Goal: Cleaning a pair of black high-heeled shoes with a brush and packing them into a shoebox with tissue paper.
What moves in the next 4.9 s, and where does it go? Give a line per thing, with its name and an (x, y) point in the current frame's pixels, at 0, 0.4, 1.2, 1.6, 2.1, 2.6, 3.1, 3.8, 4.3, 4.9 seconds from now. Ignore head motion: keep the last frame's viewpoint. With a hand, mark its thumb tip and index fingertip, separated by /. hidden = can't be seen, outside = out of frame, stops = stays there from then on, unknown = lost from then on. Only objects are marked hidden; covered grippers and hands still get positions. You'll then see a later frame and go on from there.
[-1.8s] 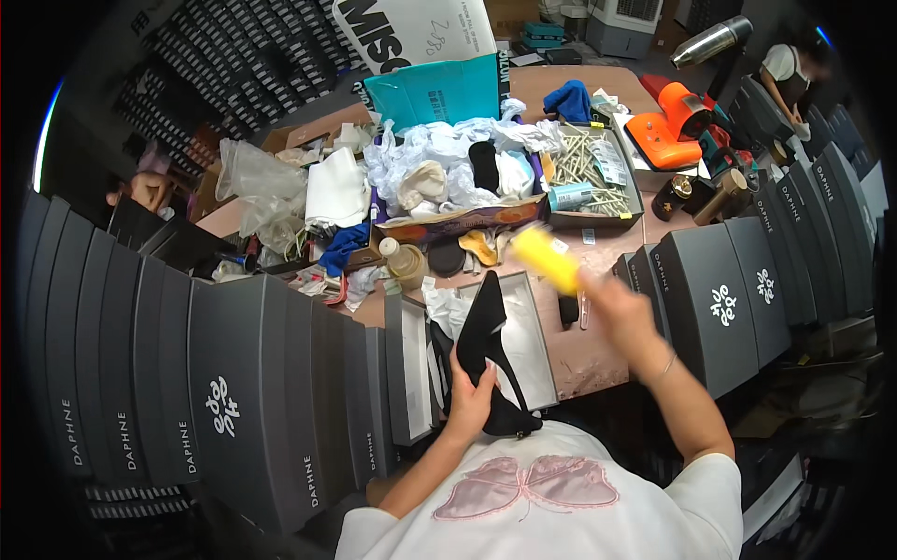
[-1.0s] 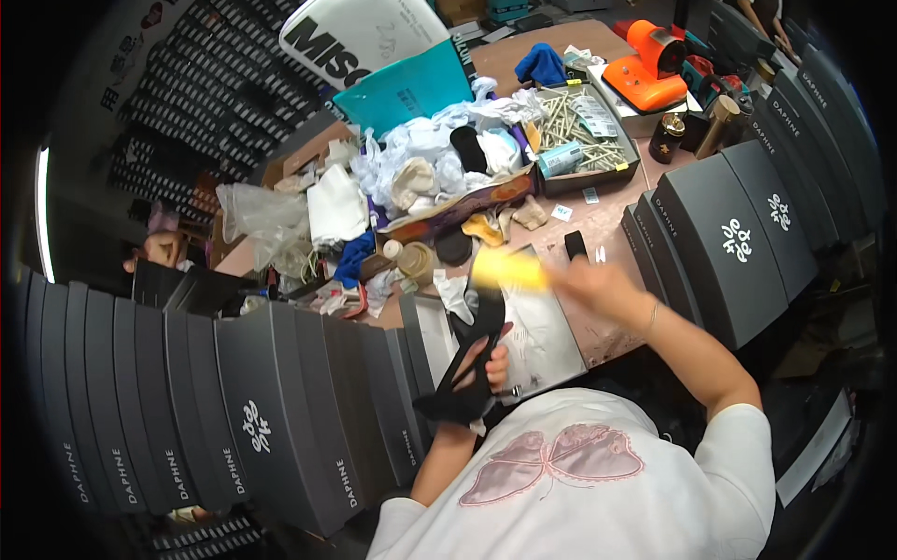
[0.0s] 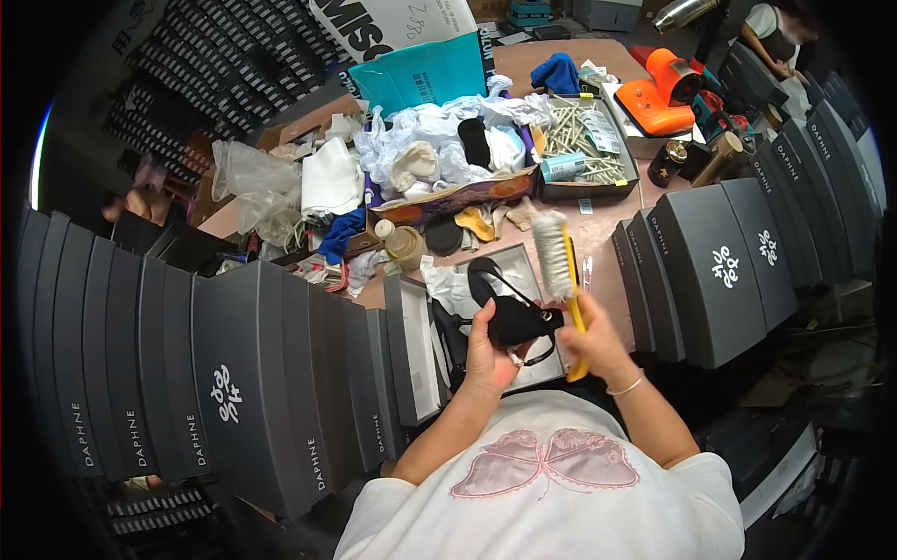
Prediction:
black high-heeled shoe: (513, 311) (507, 344) (535, 318) (528, 349) (493, 317) (496, 307) (530, 309) (607, 276) (611, 298) (503, 320)
yellow-handled brush: (566, 287) (542, 318) (588, 280) stops
white translucent shoe bag: (451, 286) (451, 286) (451, 286) (451, 286) (451, 286) (451, 286) (451, 286) (471, 300) (506, 313) (510, 275)
left hand: (482, 298)/(513, 298) (472, 314)/(509, 304) (496, 349)/(509, 353) (500, 373)/(505, 363) (504, 335)/(474, 302) (499, 332)/(463, 295) (511, 332)/(504, 312) (450, 304)/(446, 293) (461, 258)/(449, 245) (523, 336)/(530, 335)
right hand: (562, 319)/(564, 292) (586, 329)/(572, 311) (538, 355)/(547, 336) (537, 393)/(542, 370) (562, 396)/(562, 374) (552, 363)/(555, 333) (546, 394)/(550, 333) (664, 336)/(607, 315) (681, 367)/(623, 341) (559, 272)/(574, 249)

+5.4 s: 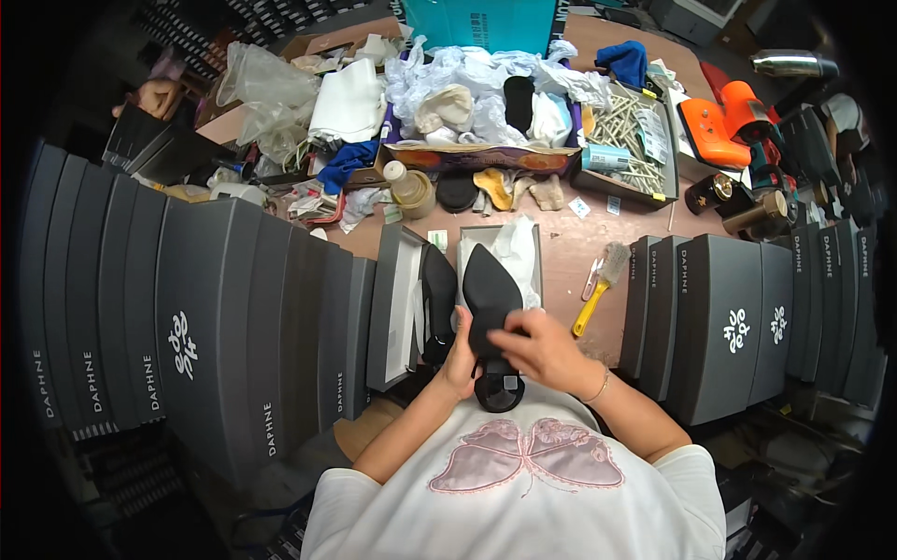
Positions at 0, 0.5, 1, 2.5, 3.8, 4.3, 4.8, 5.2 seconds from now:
black high-heeled shoe: (492, 315) (528, 343) (480, 308) (578, 431) (481, 412) (539, 429) (573, 408) (630, 377)
black oval sponge: (488, 330) (514, 300) (555, 275) stops
white translucent shoe bag: (517, 259) (517, 259) (517, 259) (505, 272) (473, 322) (482, 374) (560, 359) (616, 332)
left hand: (452, 306)/(514, 325) (510, 341)/(541, 363) (467, 293)/(503, 299) (526, 323)/(522, 305) (443, 355)/(450, 334) (504, 391)/(509, 386) (560, 425)/(577, 429) (587, 393)/(609, 395)
right hand: (518, 357)/(503, 333) (556, 287)/(542, 265) (547, 332)/(516, 344) (561, 483)/(573, 432) (511, 450)/(496, 411) (576, 453)/(517, 423) (581, 405)/(575, 367) (640, 365)/(615, 347)

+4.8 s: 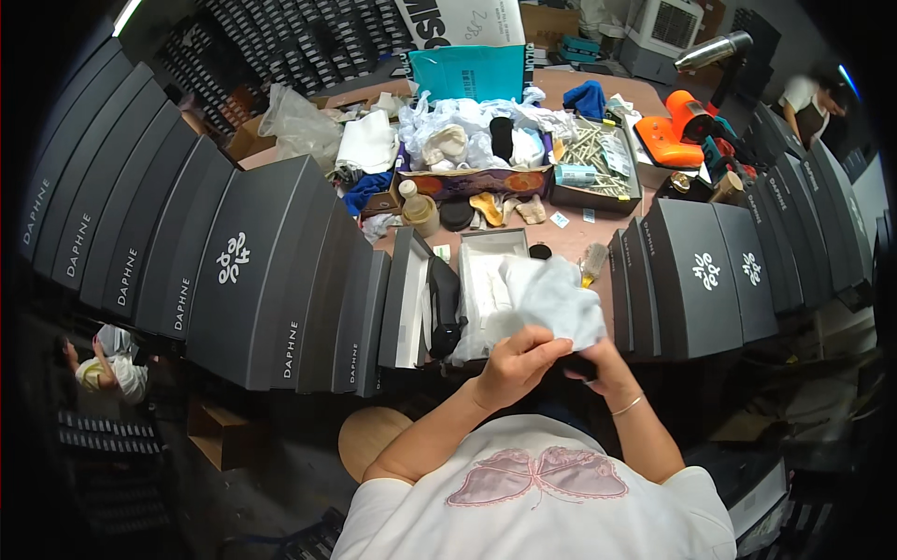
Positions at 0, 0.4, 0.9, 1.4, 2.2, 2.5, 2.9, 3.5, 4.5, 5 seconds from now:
black high-heeled shoe: (572, 357) (619, 322) hidden hidden hidden hidden hidden hidden hidden hidden
black high-heeled shoe: (444, 304) (444, 304) (444, 304) (444, 304) (444, 304) (444, 304) (444, 304) (444, 304) (516, 274) (528, 279)
white translucent shoe bag: (551, 301) (593, 280) (558, 303) (549, 266) (598, 264) stops
white translucent shoe bag: (485, 297) (485, 297) (485, 297) (485, 297) (500, 300) (522, 303) (497, 334) (441, 451) (516, 372) (511, 358)
white tissue paper sheet: hidden hidden hidden hidden (507, 252) (507, 252) (507, 252) (507, 252) (452, 291) (422, 277)
left hand: (559, 352)/(574, 343) (580, 327)/(597, 316) (529, 302)/(501, 265) (539, 322)/(546, 287) (507, 272)/(509, 264) (532, 317)/(539, 306) (493, 345)/(487, 334) (407, 452)/(413, 433) (501, 355)/(505, 344) (513, 283)/(541, 290)
right hand: (578, 347)/(568, 322) (624, 306)/(601, 300) (567, 356)/(571, 303) (547, 323)/(568, 283) (606, 316)/(613, 295) (549, 295)/(548, 284) (512, 345)/(512, 348) (472, 395)/(473, 389) (533, 329)/(552, 313) (557, 347)/(569, 321)

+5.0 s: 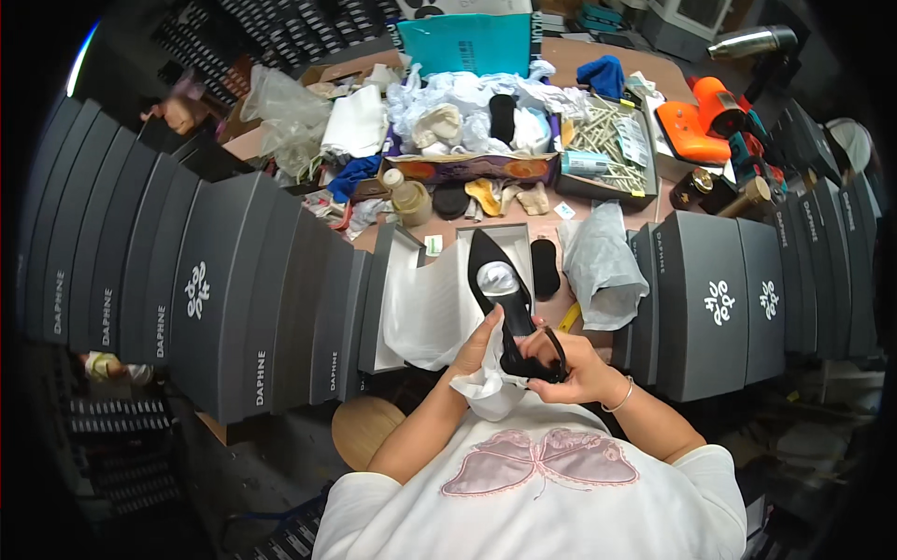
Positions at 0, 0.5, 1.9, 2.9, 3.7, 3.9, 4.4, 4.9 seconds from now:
black high-heeled shoe: (507, 308) (493, 296) (594, 320) (441, 289) (438, 308) (441, 311) (470, 320) (484, 320)
black oval sponge: (545, 267) (545, 267) (545, 267) (545, 267) (454, 199) (456, 301) (480, 289) (467, 321)
white translucent shoe bag: (489, 381) (472, 362) (515, 253) (478, 286) stops
left hand: (495, 303)/(528, 307) (488, 296)/(516, 305) (509, 219)/(511, 208) (449, 299)/(460, 298) (410, 324)/(465, 336) (401, 320)/(465, 319) (449, 331)/(492, 338) (495, 375)/(495, 361)
right hand: (532, 387)/(548, 361) (504, 382)/(509, 321) (667, 374)/(623, 341) (558, 304)/(555, 300) (458, 205)/(450, 189) (472, 302)/(456, 284) (484, 301)/(477, 291) (494, 304)/(483, 289)

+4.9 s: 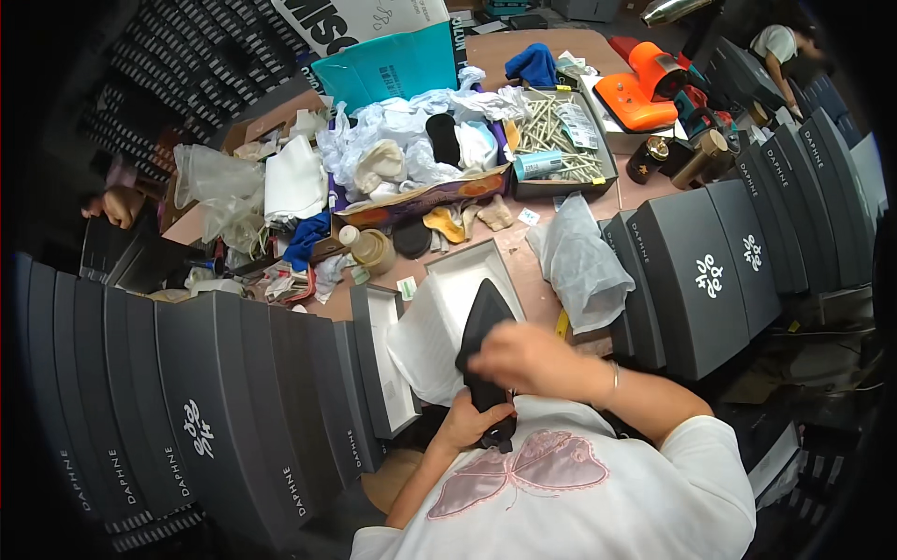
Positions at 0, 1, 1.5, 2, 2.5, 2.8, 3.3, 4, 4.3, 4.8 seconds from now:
black high-heeled shoe: (486, 357) (493, 325) (502, 339) (510, 341) (587, 416) (547, 468) (550, 445) (519, 412) (514, 406) (528, 377)
black oval sponge: (468, 361) (522, 236) stops
white translucent shoe bag: (472, 329) (472, 329) (447, 366) (444, 367) (464, 406) (487, 428) (480, 398) (498, 346) (444, 334) (533, 293)
left hand: (513, 407)/(508, 392) (438, 331)/(471, 319) (508, 348)/(507, 348) (517, 370)/(509, 352) (477, 417)/(481, 398) (491, 425)/(491, 416) (448, 417)/(452, 410) (463, 367)/(465, 361) (496, 378)/(504, 369) (524, 357)/(535, 348)
right hand: (495, 345)/(481, 334) (533, 377)/(540, 360) (537, 401)/(552, 365) (522, 403)/(535, 341) (598, 468)/(576, 441) (571, 487)/(542, 475) (581, 430)/(532, 443) (540, 427)/(503, 388) (522, 421)/(501, 392) (529, 353)/(518, 343)

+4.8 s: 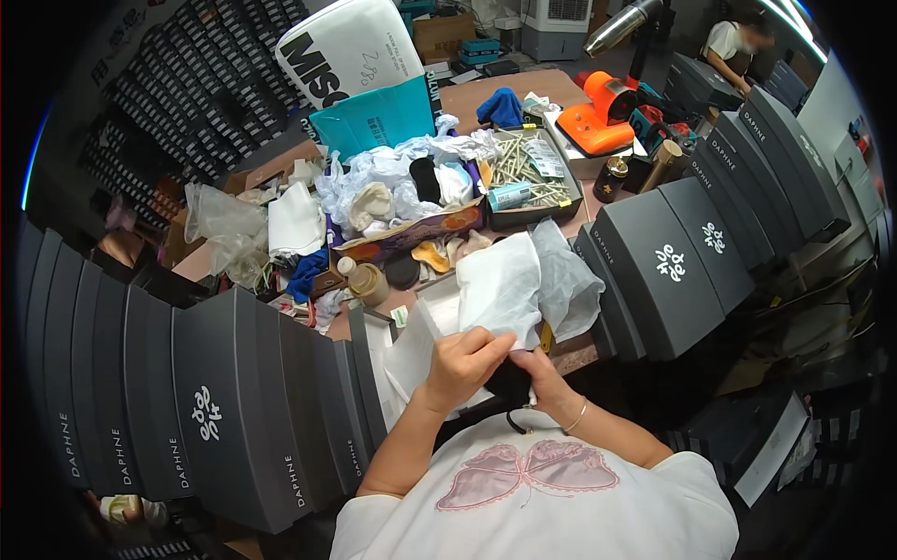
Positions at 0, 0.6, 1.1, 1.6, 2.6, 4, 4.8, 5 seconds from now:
white translucent shoe bag: (500, 291) (494, 297) (476, 337) (621, 244) (704, 245) stops
white tissue paper sheet: (413, 350) (413, 350) (413, 350) (413, 350) (434, 349) (478, 336) (447, 379) (443, 357)
left hand: (500, 348)/(508, 336) (533, 375)/(540, 361) (524, 395)/(529, 384) (566, 428)/(573, 396) (472, 371)/(469, 365) (468, 369)/(460, 349) (366, 464)/(362, 463) (484, 390)/(479, 380)
right hand: (508, 351)/(498, 347) (507, 357)/(498, 339) (493, 332)/(487, 315) (652, 300)/(637, 275) (501, 364)/(496, 354) (503, 352)/(490, 333) (488, 359)/(485, 326) (488, 354)/(477, 324)

